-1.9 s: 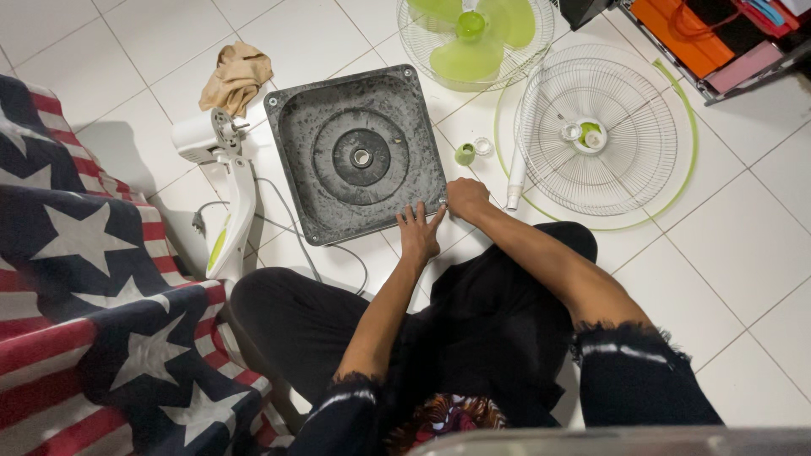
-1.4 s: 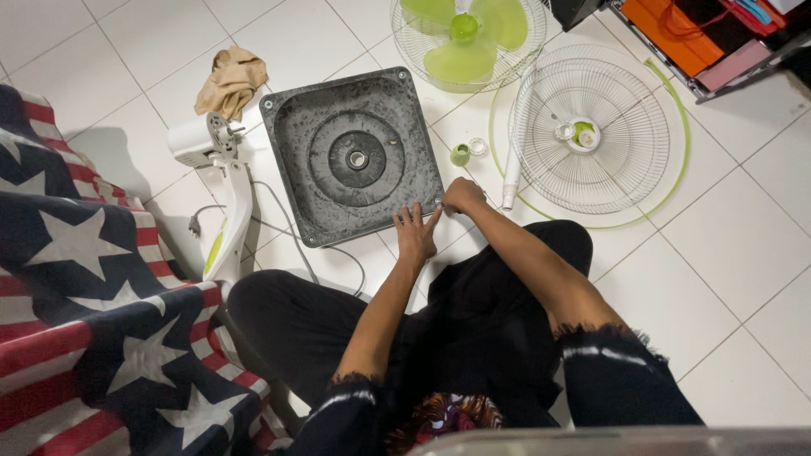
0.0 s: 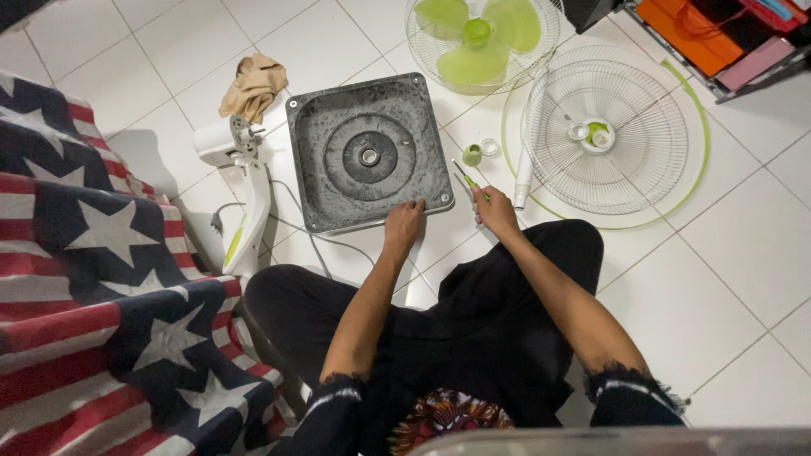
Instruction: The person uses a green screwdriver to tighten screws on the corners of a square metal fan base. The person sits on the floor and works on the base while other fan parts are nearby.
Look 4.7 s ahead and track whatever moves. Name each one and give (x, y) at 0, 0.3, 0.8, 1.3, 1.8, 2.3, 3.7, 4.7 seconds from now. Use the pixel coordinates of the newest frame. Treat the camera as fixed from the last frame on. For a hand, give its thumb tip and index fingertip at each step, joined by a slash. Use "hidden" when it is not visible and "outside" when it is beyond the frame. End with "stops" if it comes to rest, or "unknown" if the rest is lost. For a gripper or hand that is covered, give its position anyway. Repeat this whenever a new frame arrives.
green-handled screwdriver: (471, 184) (463, 189) (469, 190) (461, 196) (462, 199) (461, 193) (478, 189) (454, 199)
left hand: (417, 213)/(420, 204) (416, 208)/(424, 194) (368, 222)/(366, 220) (404, 221)/(404, 205) (376, 232)/(375, 199) (380, 218)/(385, 209) (394, 218)/(391, 195) (440, 206)/(439, 197)
right hand: (473, 188)/(476, 204) (466, 193)/(467, 207) (473, 199)/(470, 211) (464, 201)/(461, 212) (438, 220)/(459, 212) (442, 213)/(458, 205) (476, 199)/(483, 196) (451, 202)/(448, 209)

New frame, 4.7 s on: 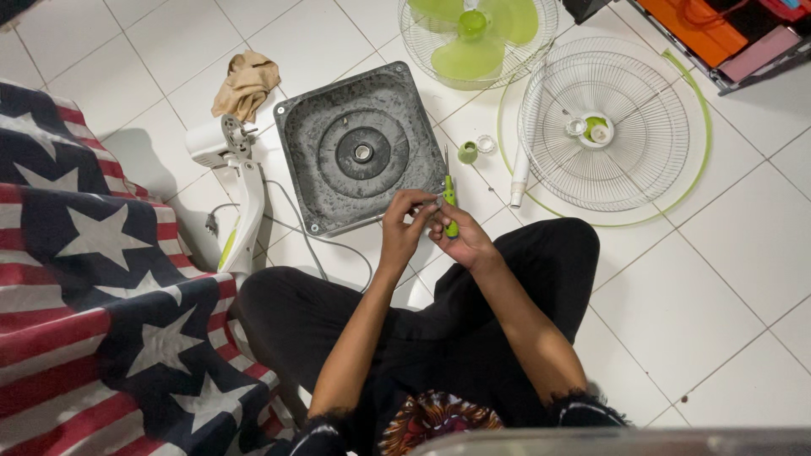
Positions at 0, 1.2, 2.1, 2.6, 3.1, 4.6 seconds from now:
green-handled screwdriver: (449, 198) (481, 179) (453, 182) (467, 176) (464, 196) (453, 234)
small metal screw: (435, 203) (381, 202) (376, 210) (377, 209) (382, 201) (407, 203)
left hand: (432, 207)/(431, 197) (395, 203)/(392, 202) (388, 211)/(386, 209) (389, 211)/(387, 210) (395, 199)/(392, 198) (405, 206)/(405, 200)
right hand: (446, 201)/(443, 208) (464, 186)/(462, 188) (448, 191)/(455, 185) (448, 185)/(463, 190) (465, 208)/(463, 197) (454, 244)/(454, 223)

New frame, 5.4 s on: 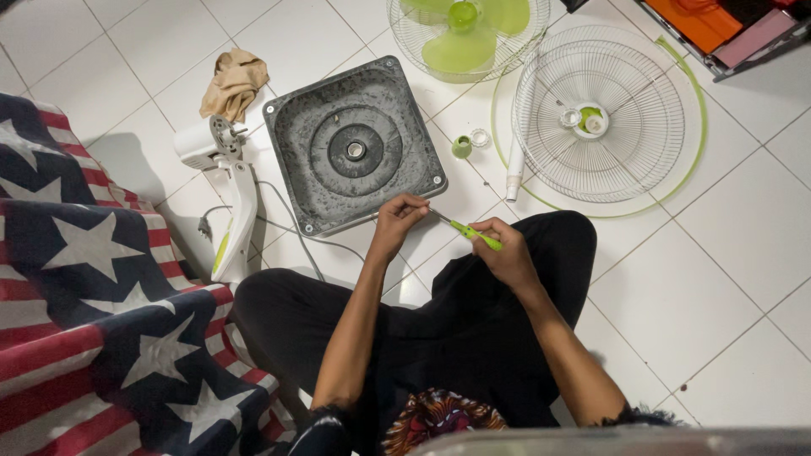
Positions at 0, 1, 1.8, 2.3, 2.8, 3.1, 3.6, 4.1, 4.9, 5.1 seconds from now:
green-handled screwdriver: (465, 231) (453, 207) (446, 166) (444, 170) (443, 170) (440, 170) (440, 168) (453, 162) (457, 169) (457, 170)
small metal screw: (427, 206) (438, 200) hidden hidden hidden hidden hidden hidden (439, 180) (440, 181)
left hand: (426, 211)/(424, 207) (439, 209)/(438, 202) (433, 198)/(422, 181) (430, 198)/(425, 182) (430, 196)/(424, 181) (434, 192)/(426, 178) (440, 184)/(435, 174) stops
right hand: (470, 239)/(470, 227) (448, 215)/(451, 206) (441, 174)/(443, 178) (442, 178)/(443, 178) (442, 178)/(444, 174) (443, 178)/(445, 173) (439, 178)/(443, 175) (449, 171)/(456, 166) (463, 175)/(461, 166) (463, 175)/(460, 166)

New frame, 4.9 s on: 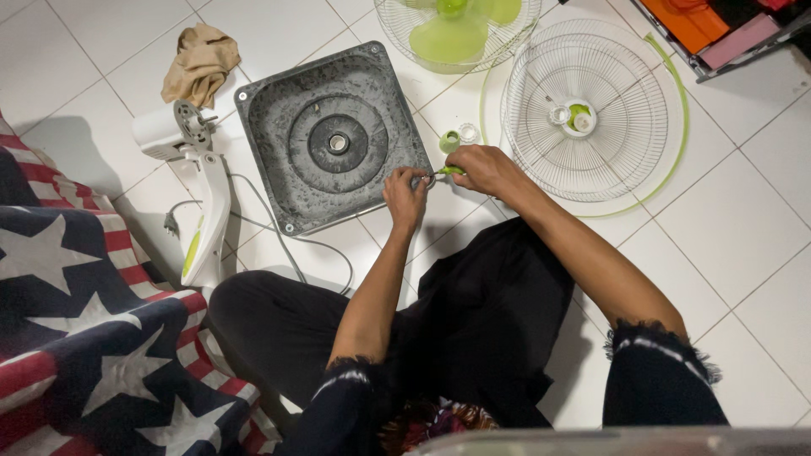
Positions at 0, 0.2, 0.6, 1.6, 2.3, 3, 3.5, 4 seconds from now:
green-handled screwdriver: (447, 170) (448, 171) (445, 172) (427, 162) (427, 165) (432, 163) (431, 161) (427, 166)
right hand: (454, 177)/(452, 166) (454, 177)/(451, 167) (453, 178)/(450, 169) (438, 167)/(439, 163) (433, 165)/(440, 163) (433, 157)/(446, 161) (434, 170)/(438, 160) (433, 168)/(438, 161)

